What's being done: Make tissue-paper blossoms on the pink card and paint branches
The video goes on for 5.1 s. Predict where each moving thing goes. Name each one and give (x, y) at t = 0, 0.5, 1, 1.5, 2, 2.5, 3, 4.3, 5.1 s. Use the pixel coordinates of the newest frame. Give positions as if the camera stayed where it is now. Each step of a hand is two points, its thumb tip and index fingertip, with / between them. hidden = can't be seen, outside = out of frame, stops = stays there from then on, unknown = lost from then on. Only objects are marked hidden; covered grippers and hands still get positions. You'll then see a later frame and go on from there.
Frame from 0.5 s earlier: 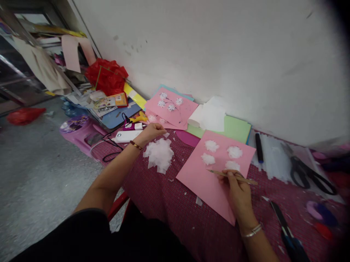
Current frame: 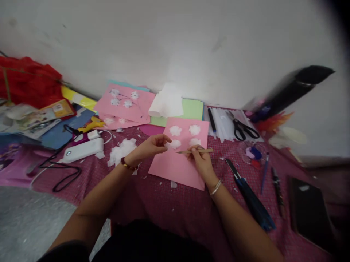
wooden pencil-like stick: (196, 151) (196, 151) (195, 151) (194, 152) (195, 151) (194, 148) (194, 148) (194, 151) (186, 154)
small white tissue piece: (167, 146) (156, 147) (159, 151) (161, 151) (163, 151) (164, 146) (166, 144) (174, 148) (172, 146)
left hand: (168, 150)/(171, 143) (152, 148)/(156, 143) (154, 150)/(157, 148) (159, 152)/(159, 151) (164, 154)/(163, 154) (164, 146)/(163, 147) (166, 145)/(164, 146) (170, 151)/(173, 148) (167, 149)/(168, 145)
right hand: (192, 147)/(189, 151) (192, 147)/(189, 151) (192, 148)/(188, 152) (191, 148)/(188, 152) (191, 148)/(189, 152) (189, 145)/(186, 149) (192, 146)/(189, 148) (191, 147)/(188, 150) (185, 155)/(179, 152)

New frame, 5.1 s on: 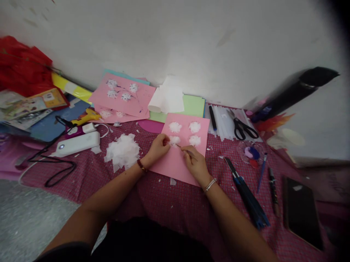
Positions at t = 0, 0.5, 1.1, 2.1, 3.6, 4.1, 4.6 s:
wooden pencil-like stick: (186, 151) (193, 151) (189, 153) (196, 152) (191, 152) (187, 149) (190, 151)
right hand: (185, 153)/(179, 150) (191, 149)/(186, 152) (187, 152)/(182, 152) (191, 150)/(188, 150) (187, 150)/(184, 152) stops

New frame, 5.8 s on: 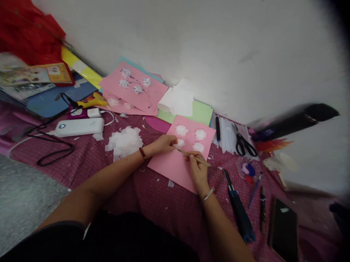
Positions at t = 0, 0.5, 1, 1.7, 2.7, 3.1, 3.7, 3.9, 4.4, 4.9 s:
wooden pencil-like stick: (192, 156) (188, 158) (184, 162) (196, 159) (195, 159) (196, 158) (196, 159) (196, 158) (196, 158) (201, 156)
small white tissue piece: hidden hidden hidden hidden hidden hidden (126, 129) (126, 127) (142, 135) (174, 142)
left hand: (172, 147)/(175, 147) (170, 146)/(174, 143) (170, 144)/(173, 142) (177, 127)/(173, 135) (128, 121)/(125, 122) (129, 128)/(129, 129) (125, 127)/(127, 123) (124, 125)/(124, 125) (139, 133)/(140, 133) (172, 148)/(178, 140)
right hand: (192, 155)/(187, 156) (187, 158)/(182, 156) (184, 162)/(179, 160) (193, 157)/(190, 157) (192, 155)/(189, 157) (192, 155)/(188, 157) (192, 156)/(188, 157) (192, 156)/(188, 157) (191, 154)/(188, 157) (198, 153)/(193, 152)

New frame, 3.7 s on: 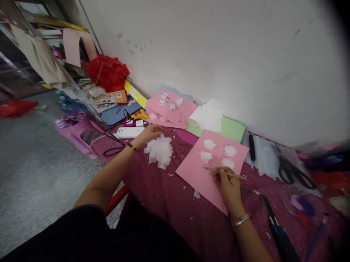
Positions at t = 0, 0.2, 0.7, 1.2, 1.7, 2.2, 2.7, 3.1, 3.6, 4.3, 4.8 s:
wooden pencil-like stick: (225, 173) (226, 173) (226, 172) (231, 170) (225, 172) (227, 175) (230, 169) (228, 167) (229, 166) (225, 168) (229, 171)
small white tissue piece: (162, 136) (162, 135) (175, 142) (203, 152) (208, 165) (211, 167) (204, 155) (204, 155) (209, 157) (206, 155) hidden
left hand: (162, 135)/(163, 132) (161, 133)/(160, 133) (173, 141)/(174, 140) (201, 157)/(207, 150) (204, 168)/(214, 165) (210, 163)/(205, 164) (201, 154)/(198, 153) (200, 154)/(199, 156) (204, 160)/(208, 158) (203, 155)/(203, 154) (200, 154)/(201, 152)
right hand: (221, 169)/(217, 171) (221, 169)/(216, 171) (220, 167)/(216, 170) (228, 167)/(223, 166) (214, 168)/(211, 170) (216, 168)/(213, 171) (224, 165)/(221, 169) (224, 163)/(220, 165) (225, 162)/(221, 164) (222, 166)/(215, 166) (227, 166)/(220, 169)

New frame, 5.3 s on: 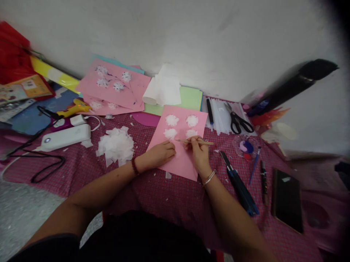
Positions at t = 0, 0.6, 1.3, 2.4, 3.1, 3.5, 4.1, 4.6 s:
wooden pencil-like stick: (195, 142) (187, 142) (188, 143) (189, 141) (188, 143) (181, 146) (196, 145) (185, 137)
small white tissue piece: (168, 144) (160, 131) (164, 134) (171, 138) (170, 137) hidden hidden hidden
left hand: (175, 157)/(175, 158) (157, 132)/(156, 134) (161, 136)/(161, 136) (168, 142)/(170, 145) (167, 138)/(169, 140) (162, 131)/(163, 127) (160, 128)/(161, 126) (163, 133)/(165, 131)
right hand: (193, 138)/(189, 142) (183, 141)/(179, 144) (185, 140)/(182, 145) (185, 138)/(180, 141) (185, 140)/(181, 145) (179, 146)/(175, 145) (192, 142)/(188, 145) (184, 141)/(180, 136)

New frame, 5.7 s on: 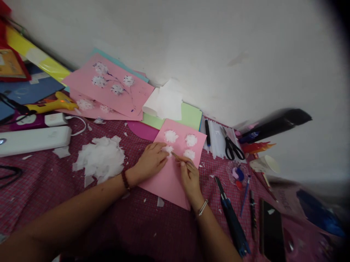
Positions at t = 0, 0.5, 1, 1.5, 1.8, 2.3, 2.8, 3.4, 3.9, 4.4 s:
wooden pencil-like stick: (183, 162) (184, 161) (190, 161) (222, 166) (199, 196) (198, 213) (193, 211) (190, 174) (186, 150) (182, 164)
small white tissue square: (161, 202) (161, 202) (161, 202) (161, 202) (161, 202) (161, 202) (159, 185) (157, 164) (158, 173) (159, 173)
left hand: (166, 159)/(169, 156) (160, 148)/(160, 145) (147, 134)/(147, 126) unknown
right hand: (183, 163)/(176, 157) (183, 161)/(175, 156) (191, 160)/(184, 157) (220, 164)/(215, 161) (200, 195)/(194, 190) (199, 206)/(194, 202) (196, 210)/(189, 208) (190, 174)/(183, 170) (185, 148)/(181, 150) (176, 163)/(172, 163)

